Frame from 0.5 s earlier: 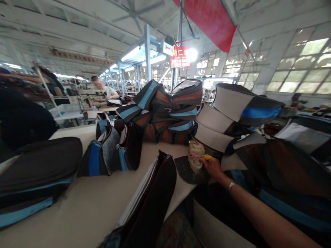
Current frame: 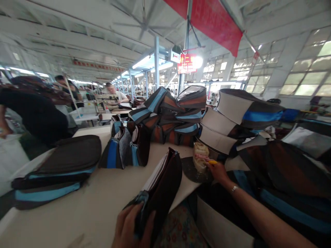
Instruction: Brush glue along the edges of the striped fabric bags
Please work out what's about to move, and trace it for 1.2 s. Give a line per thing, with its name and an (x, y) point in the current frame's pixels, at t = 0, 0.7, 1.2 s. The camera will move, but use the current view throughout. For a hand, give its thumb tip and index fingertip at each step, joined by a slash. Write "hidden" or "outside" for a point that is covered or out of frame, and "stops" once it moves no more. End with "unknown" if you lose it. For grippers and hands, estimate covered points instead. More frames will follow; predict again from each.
yellow-handled glue brush: (211, 162) (204, 183) (177, 208)
dark striped fabric bag: (158, 193) (166, 209) (162, 212)
left hand: (151, 214)/(143, 205) (156, 191)/(158, 195) (154, 197)/(155, 203)
right hand: (206, 161)/(207, 163) (189, 184)/(186, 181) (173, 210)/(163, 205)

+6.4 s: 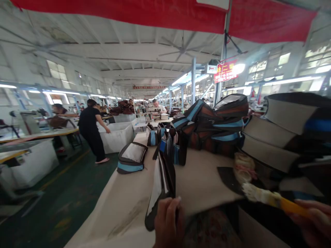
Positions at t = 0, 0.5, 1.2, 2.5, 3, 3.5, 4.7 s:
yellow-handled glue brush: hidden hidden (219, 177) (214, 173) (216, 159) hidden (211, 177)
dark striped fabric bag: (161, 186) (165, 186) (181, 185) (184, 186) (184, 184) (188, 188) (193, 196)
left hand: (177, 209)/(177, 202) (164, 199)/(160, 188) (196, 184)/(200, 186) (203, 191)/(206, 191) (199, 193)/(203, 190) (169, 191)/(171, 191) (186, 178)/(184, 176)

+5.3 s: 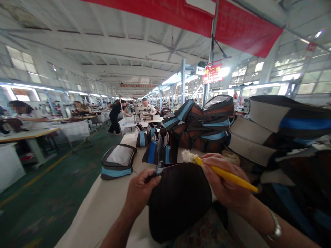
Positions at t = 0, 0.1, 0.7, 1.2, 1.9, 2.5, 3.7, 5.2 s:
yellow-handled glue brush: (218, 171) (233, 174) (241, 182) (199, 173) (214, 165) (204, 166) (200, 203) (184, 164)
dark striped fabric bag: (180, 200) (168, 191) (164, 196) (172, 194) (172, 194) (173, 193) (170, 192) (175, 202)
left hand: (159, 177)/(159, 174) (143, 171)/(142, 168) (194, 200)/(183, 189) (185, 196)/(184, 188) (182, 195)/(182, 188) (182, 194)/(185, 187) (191, 200)/(194, 204) (166, 186)/(170, 185)
right hand: (205, 168)/(202, 165) (219, 171)/(217, 166) (232, 177)/(231, 176) (199, 167)/(198, 173) (207, 162)/(207, 168) (200, 162)/(200, 167) (196, 195)/(202, 200) (181, 161)/(180, 165)

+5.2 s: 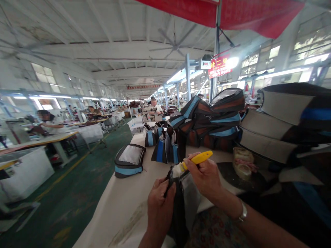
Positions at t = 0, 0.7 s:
yellow-handled glue brush: (191, 163) (190, 192)
right hand: (188, 160)/(188, 163) (185, 191)/(180, 195)

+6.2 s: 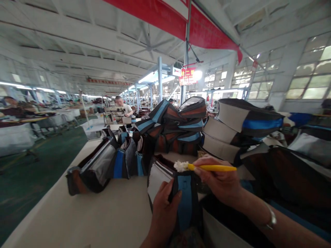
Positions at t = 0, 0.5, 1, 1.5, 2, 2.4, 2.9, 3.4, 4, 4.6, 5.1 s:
yellow-handled glue brush: (204, 167) (210, 174) (214, 174) (207, 183) (197, 185) (199, 182) (170, 217) (181, 188) (182, 171) (174, 193) (214, 177)
dark striped fabric bag: (173, 193) (170, 194) (168, 196) (171, 195) (173, 198) (170, 201) (156, 206) (150, 214) (161, 238) (158, 242) (132, 232)
left hand: (180, 192)/(181, 183) (175, 193)/(177, 184) (171, 197)/(173, 189) (184, 208)/(187, 202) (191, 217)/(195, 214) (176, 215)/(180, 208) (135, 221)/(135, 218) (139, 217)/(142, 208) (144, 219)/(144, 211) (137, 220)/(138, 209) (91, 209)/(92, 202)
right hand: (196, 168)/(194, 167) (202, 177)/(199, 174) (208, 176)/(205, 174) (201, 185)/(201, 188) (196, 190)/(204, 194) (194, 180)/(204, 188) (173, 201)/(174, 207) (181, 181)/(183, 185) (170, 172)/(169, 176) (161, 192)/(160, 199) (207, 176)/(205, 180)

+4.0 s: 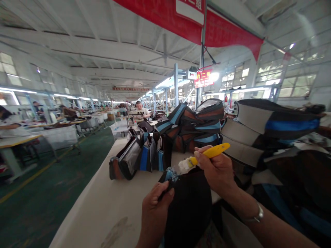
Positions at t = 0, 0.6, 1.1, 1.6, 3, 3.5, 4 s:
yellow-handled glue brush: (204, 156) (198, 171) (231, 164) (229, 183) (208, 191) (206, 194) (221, 176)
dark striped fabric bag: (187, 205) (185, 208) (162, 204) (158, 201) (172, 210) (171, 208) (167, 200)
left hand: (174, 190)/(173, 187) (169, 190)/(168, 185) (135, 181)/(134, 178) (186, 226)/(167, 203) (180, 210)/(182, 211) (175, 205)/(177, 204) (180, 205)/(183, 201)
right hand: (194, 156)/(194, 160) (188, 169)/(188, 174) (224, 162)/(223, 167) (224, 180)/(225, 182) (197, 195)/(196, 197) (202, 193)/(201, 194) (206, 179)/(204, 181)

